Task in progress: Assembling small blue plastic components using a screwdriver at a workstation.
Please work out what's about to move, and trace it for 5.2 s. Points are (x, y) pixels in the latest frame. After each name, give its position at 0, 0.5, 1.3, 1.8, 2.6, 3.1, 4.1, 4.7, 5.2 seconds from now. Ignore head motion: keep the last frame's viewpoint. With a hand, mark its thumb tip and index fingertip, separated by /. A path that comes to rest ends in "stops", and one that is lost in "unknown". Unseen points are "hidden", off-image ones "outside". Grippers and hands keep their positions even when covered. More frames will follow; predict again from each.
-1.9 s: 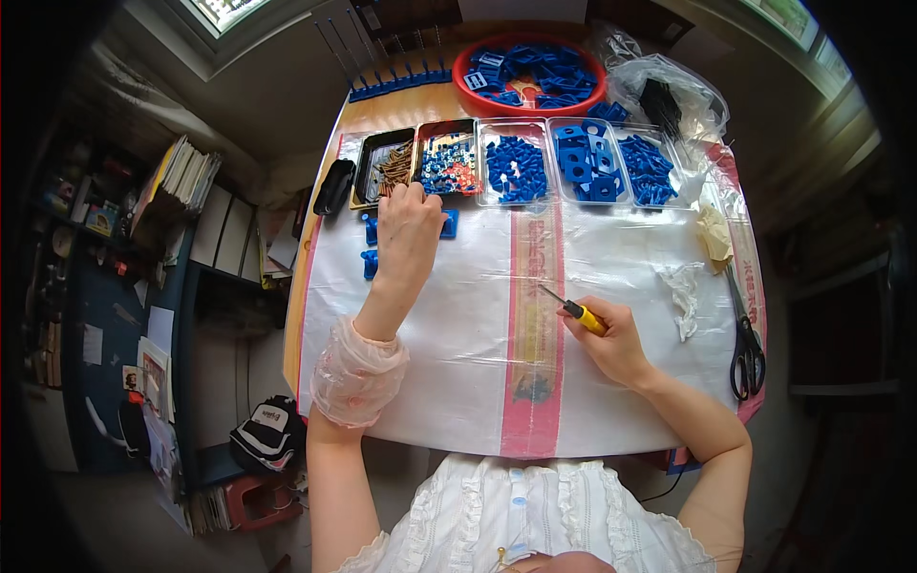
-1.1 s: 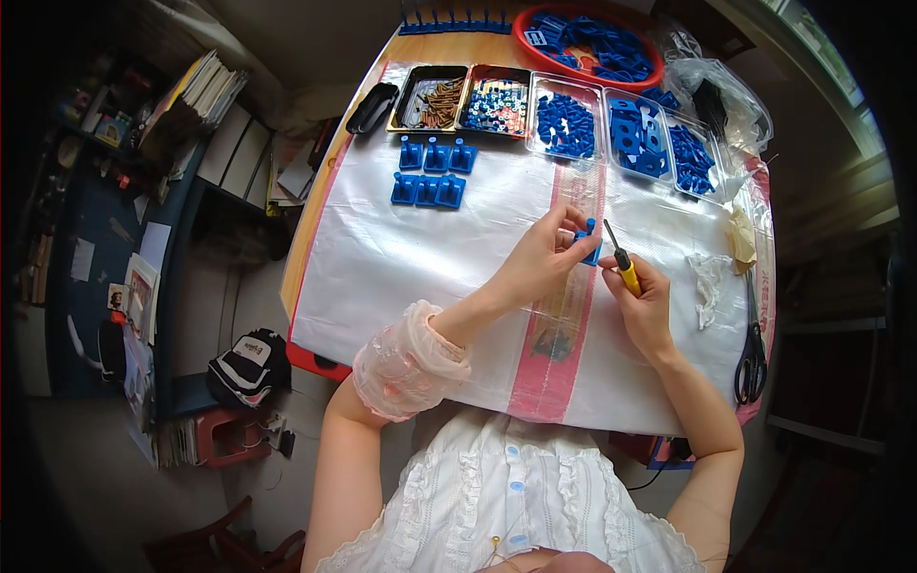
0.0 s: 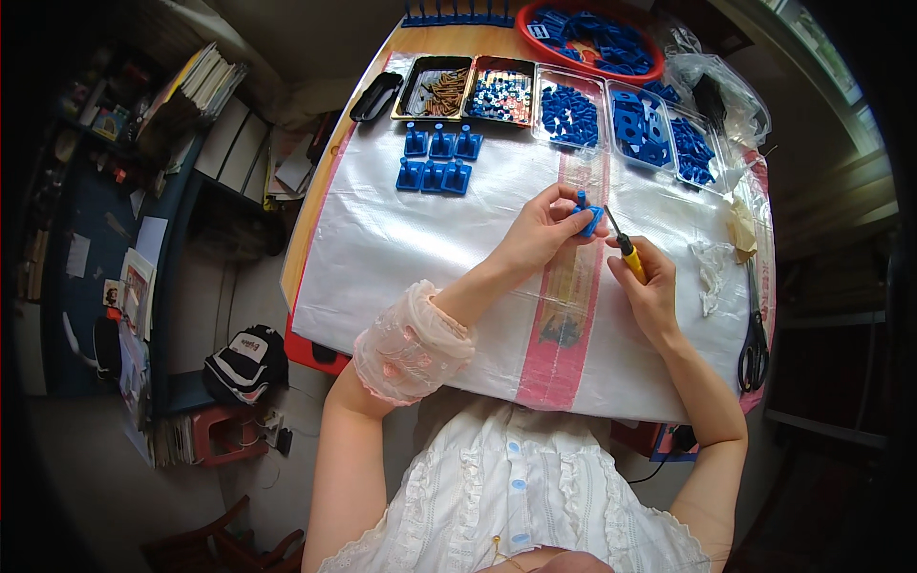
blue plastic bracket assembly: (587, 216) (565, 201) stops
left hand: (589, 212)/(590, 204) (559, 183)/(571, 186) (567, 201)/(576, 194) (567, 205)/(574, 197) (566, 207)/(573, 198) (561, 200)/(573, 199) (567, 206)/(574, 198) (565, 204)/(554, 197) (566, 205)/(554, 197)
right hand: (613, 259)/(611, 246) (625, 250)/(631, 239) (623, 252)/(630, 239) (620, 254)/(624, 243) stops

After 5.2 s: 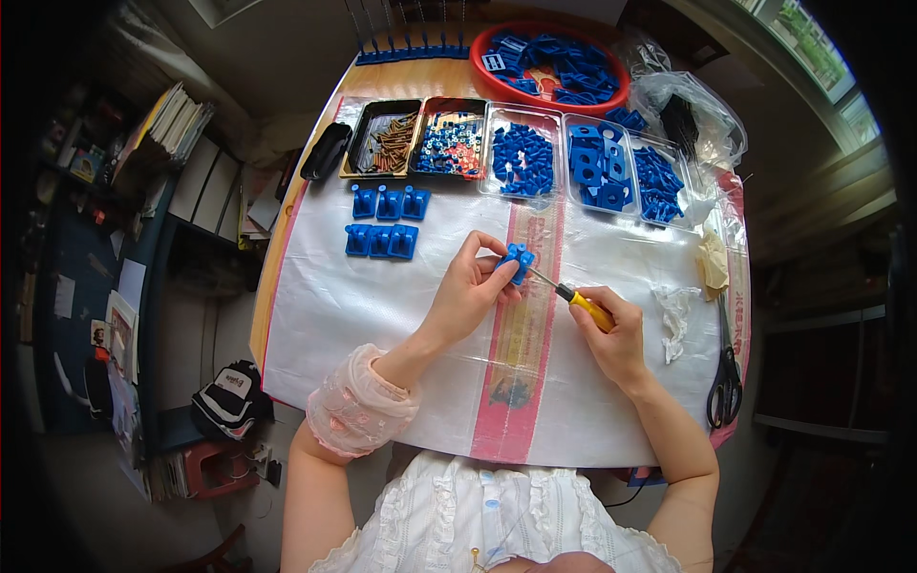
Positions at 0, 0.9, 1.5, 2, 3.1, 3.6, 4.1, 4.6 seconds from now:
left hand: (516, 262)/(506, 253) (517, 262)/(507, 254) (516, 262)/(507, 253) (518, 264)/(509, 256) (518, 264)/(508, 255) (518, 264)/(512, 247) (517, 264)/(524, 250) (518, 267)/(525, 253)

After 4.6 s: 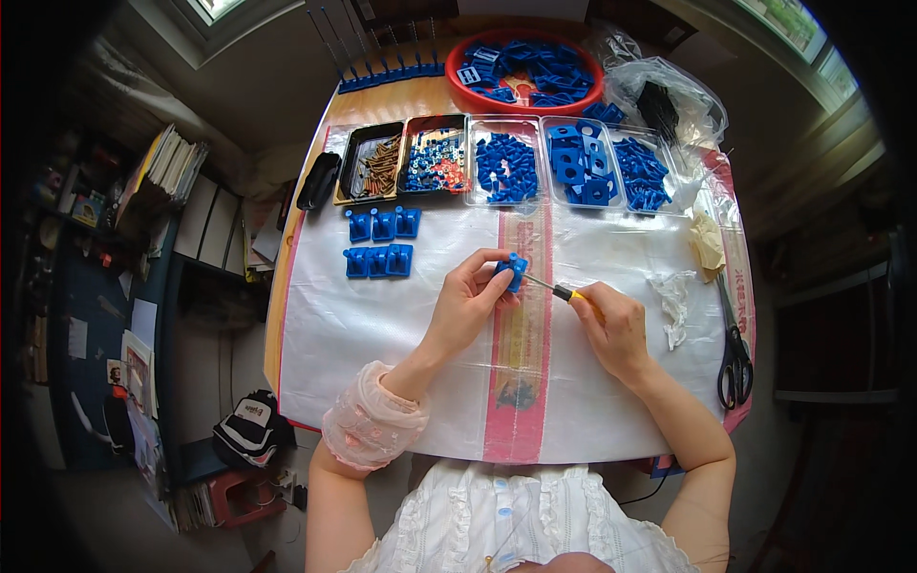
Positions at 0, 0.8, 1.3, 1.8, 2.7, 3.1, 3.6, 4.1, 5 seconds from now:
left hand: (510, 272)/(516, 258) (512, 274)/(514, 266) (510, 273)/(514, 263) (495, 260)/(511, 256) (500, 263)/(516, 264) (500, 264)/(515, 263) (501, 265)/(512, 263) (500, 264)/(513, 259) (509, 273)/(516, 265)

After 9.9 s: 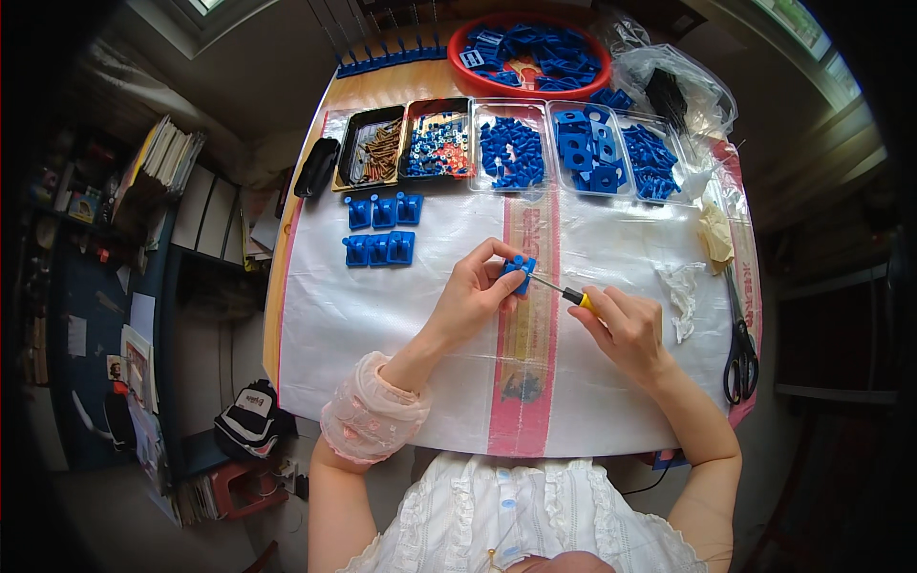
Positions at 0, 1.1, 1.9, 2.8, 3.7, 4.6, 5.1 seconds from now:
left hand: (526, 272)/(522, 265) (503, 252)/(521, 250) (505, 247)/(531, 248) (500, 246)/(525, 248) stops
right hand: (574, 311)/(588, 296) (583, 302)/(592, 280) stops

